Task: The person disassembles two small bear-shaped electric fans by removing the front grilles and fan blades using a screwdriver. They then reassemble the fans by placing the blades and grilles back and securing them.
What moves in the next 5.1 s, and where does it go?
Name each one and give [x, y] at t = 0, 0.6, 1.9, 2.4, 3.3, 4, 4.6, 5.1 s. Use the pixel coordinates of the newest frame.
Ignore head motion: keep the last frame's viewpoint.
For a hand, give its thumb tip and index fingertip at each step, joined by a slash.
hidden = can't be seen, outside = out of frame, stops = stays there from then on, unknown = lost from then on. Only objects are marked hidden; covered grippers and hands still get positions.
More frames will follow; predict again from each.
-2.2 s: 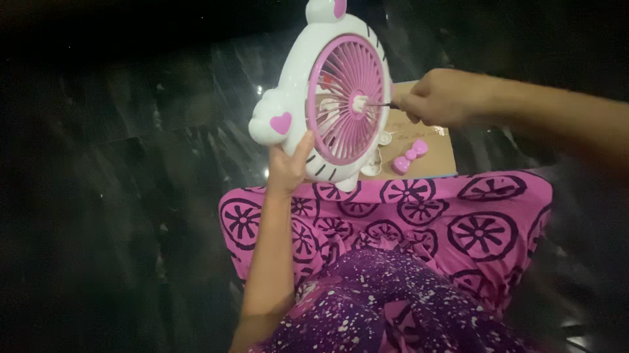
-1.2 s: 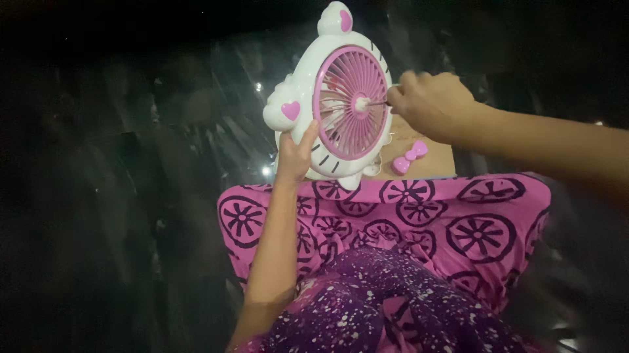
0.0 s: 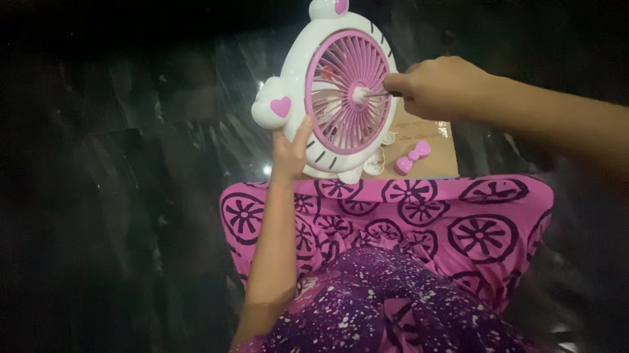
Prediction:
white bear-shaped fan front housing: [334, 92] [336, 92] [349, 95] [351, 97] [343, 92] stops
round pink fan grille: [349, 92] [348, 92] [361, 96] [362, 97] [354, 92] [355, 96] [351, 90] [357, 90]
yellow-handled screwdriver: [394, 93] [395, 92] [387, 90] [389, 91] [378, 98] [395, 94] [402, 106] [408, 104]
small white hub ring: [360, 95] [358, 94] [372, 101] [372, 101] [363, 97] [362, 98] [356, 95] [367, 98]
left hand: [309, 121]/[301, 102] [302, 119]/[305, 105] [317, 126]/[316, 114] [317, 126]/[314, 110] [313, 122]/[310, 106] [301, 122]/[307, 106] [291, 120]/[299, 102] [304, 124]/[299, 105]
right hand: [407, 97]/[391, 89] [404, 96]/[394, 83] [373, 101]/[386, 102] [372, 101]/[382, 97] [362, 102]/[365, 85] [383, 102]/[384, 91] [399, 120]/[400, 99] [414, 117]/[412, 97]

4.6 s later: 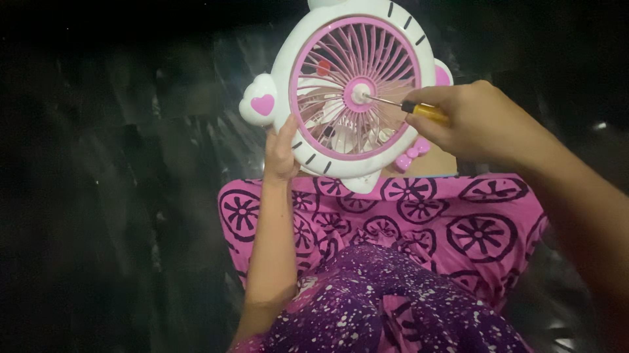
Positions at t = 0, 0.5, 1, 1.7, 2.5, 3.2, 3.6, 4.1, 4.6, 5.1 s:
white bear-shaped fan front housing: [351, 88] [353, 88] [356, 94] [345, 92] [360, 80] [369, 77] [372, 80] [348, 70] [348, 81] [353, 77]
round pink fan grille: [356, 88] [362, 88] [372, 98] [360, 94] [363, 77] [370, 77] [374, 79] [360, 69] [360, 79] [364, 76]
yellow-handled screwdriver: [410, 107] [415, 105] [420, 109] [402, 101] [422, 75] [423, 76] [417, 75] [405, 74] [397, 80] [403, 74]
small white hub ring: [361, 93] [372, 96] [382, 103] [372, 97] [371, 78] [378, 84] [384, 88] [376, 77] [380, 84] [384, 80]
left hand: [294, 119]/[302, 100] [307, 123]/[302, 103] [331, 131]/[322, 109] [320, 123]/[311, 102] [302, 84]/[314, 72] [302, 81]/[319, 73] [307, 83]/[322, 73] [316, 88]/[318, 74] [320, 87]/[327, 78] [318, 82]/[329, 72]
right hand: [406, 121]/[408, 99] [422, 119]/[420, 96] [419, 110]/[439, 118] [401, 98]/[410, 105] [406, 82]/[410, 77] [433, 84]/[432, 67] [422, 82]/[421, 63] [404, 76]/[419, 94] [413, 87]/[415, 74] [407, 79]/[439, 77]

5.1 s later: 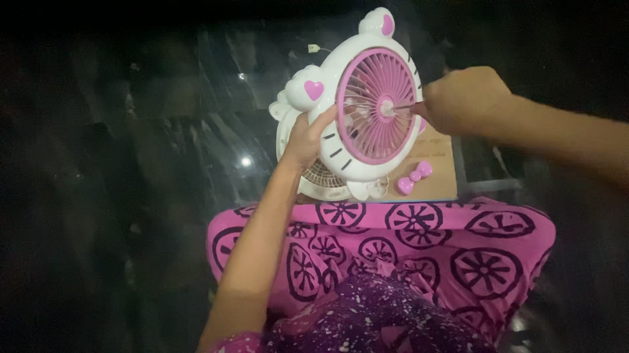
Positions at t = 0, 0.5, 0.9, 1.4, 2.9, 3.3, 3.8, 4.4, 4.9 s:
white bear-shaped fan front housing: [367, 106] [362, 103] [359, 104] [355, 95] [342, 108] [359, 92] [370, 109] [370, 109] [370, 115]
round pink fan grille: [377, 106] [373, 102] [370, 103] [362, 93] [350, 103] [362, 86] [370, 107] [375, 103] [382, 116]
yellow-handled screwdriver: [415, 107] [412, 105] [417, 111] [432, 94] [422, 238] [449, 181] [460, 145] [391, 145] [412, 111]
small white hub ring: [387, 108] [382, 104] [378, 105] hidden [440, 150] stops
left hand: [333, 109]/[342, 99] [329, 110]/[336, 101] [324, 109]/[330, 100] [307, 104]/[313, 93] [289, 99]/[305, 85] [297, 102]/[314, 87] [305, 116]/[324, 107] [322, 120]/[330, 109] [343, 129]/[345, 119]
right hand: [419, 113]/[448, 112] [410, 101]/[439, 113] [428, 111]/[435, 93] [431, 104]/[430, 114] [416, 246]/[431, 246] [428, 183]/[422, 188] [440, 131]/[433, 136] [365, 157]/[385, 145] [380, 128]/[396, 106]

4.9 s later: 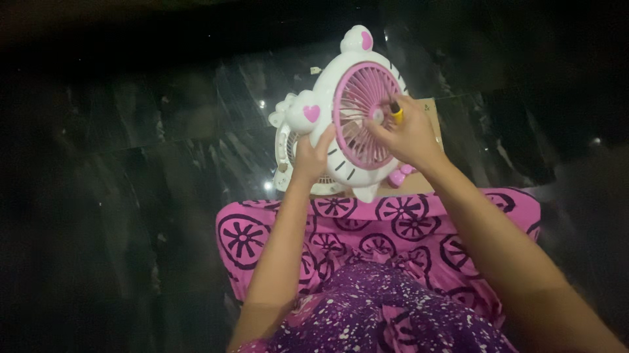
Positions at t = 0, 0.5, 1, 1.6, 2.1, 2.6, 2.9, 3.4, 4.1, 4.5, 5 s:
white bear-shaped fan front housing: [358, 115] [360, 106] [362, 106] [362, 107] [337, 105] [257, 95] [228, 89] [225, 95] [233, 96] [215, 104] [217, 108]
round pink fan grille: [368, 115] [378, 114] [384, 118] [383, 119] [414, 113] [462, 114] [475, 113] [453, 98] [451, 100] [460, 115] [457, 120]
yellow-handled screwdriver: [395, 108] [402, 85] [413, 82] [410, 80] [490, 85] [498, 154] [509, 156] [501, 135] [499, 132] [501, 149] [498, 152]
left hand: [332, 129]/[335, 120] [356, 132]/[356, 128] [364, 133]/[363, 123] [363, 133]/[362, 125] [314, 119]/[316, 113] [205, 124]/[215, 109] [185, 123]/[192, 109] [181, 129]/[187, 114] [190, 125]/[196, 111] [164, 128]/[174, 114] [168, 133]/[177, 120]
right hand: [366, 126]/[380, 105] [367, 104]/[383, 99] [380, 100]/[387, 91] [377, 106]/[381, 97] [463, 87]/[463, 93] [504, 134]/[495, 123] [517, 139]/[510, 129] [502, 117]/[493, 106] [497, 119]/[491, 111] [504, 133]/[492, 124] [500, 133]/[486, 124]

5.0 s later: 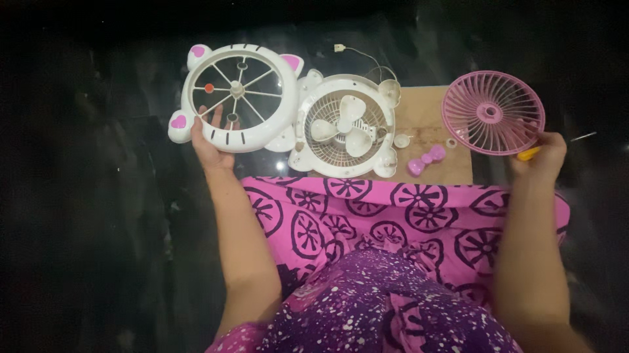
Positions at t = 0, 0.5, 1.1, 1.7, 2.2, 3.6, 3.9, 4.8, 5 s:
white bear-shaped fan front housing: [240, 96] [243, 96] [304, 106] [343, 121] [355, 115] [238, 91] [245, 90] [362, 100] [369, 104]
round pink fan grille: [492, 113] [491, 115] [445, 89] [440, 67] [432, 75] [498, 115] [501, 114] [504, 80] [501, 81]
yellow-handled screwdriver: [538, 150] [538, 151] [516, 117] [544, 88] [534, 115] [542, 154] [546, 154] [621, 74] [625, 66]
left hand: [194, 120]/[203, 107] [198, 119]/[207, 106] [247, 118]/[261, 106] [286, 118]/[303, 110] [294, 115]/[312, 106] [192, 120]/[200, 105] [199, 118]/[207, 102] [312, 106]/[325, 93] [315, 108]/[330, 96]
right hand: [542, 129]/[526, 118] [541, 133]/[527, 123] [518, 95]/[502, 88] [512, 84]/[514, 98] [531, 92]/[523, 109] [547, 136]/[534, 124] [551, 135]/[542, 125] [576, 68]/[569, 71] [586, 52]/[577, 64]

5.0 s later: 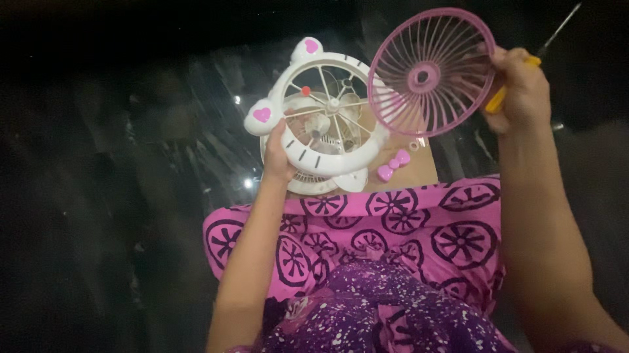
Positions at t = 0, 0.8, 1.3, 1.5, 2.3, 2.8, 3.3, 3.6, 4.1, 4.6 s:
white bear-shaped fan front housing: [329, 113] [294, 97] [295, 100] [296, 98] [319, 110] [320, 117] [319, 116] [320, 114] [321, 115] [335, 135]
round pink fan grille: [430, 73] [403, 123] [368, 130] stops
yellow-handled screwdriver: [536, 59] [457, 144] [435, 140] [425, 140] [443, 109] [371, 84] [341, 84] [340, 84] [354, 89] [414, 114]
small white hub ring: [414, 145] hidden hidden hidden [397, 108] [332, 97] [317, 106] [314, 105] [319, 106] [333, 126]
left hand: [278, 122]/[291, 109] [242, 116]/[256, 101] [243, 117]/[259, 103] [243, 117]/[259, 103] [267, 124]/[281, 110] [273, 127]/[288, 114] [271, 126]/[287, 113] [270, 125]/[287, 111] [268, 123]/[285, 110] [282, 128]/[294, 120]
right hand: [504, 50]/[499, 60] [438, 135]/[438, 134] [417, 144]/[419, 144] [411, 143]/[415, 145] [409, 114]/[424, 118] [345, 93]/[357, 97] [331, 102]/[325, 97] [327, 113]/[324, 95] [331, 103]/[335, 87] [389, 120]/[391, 125]

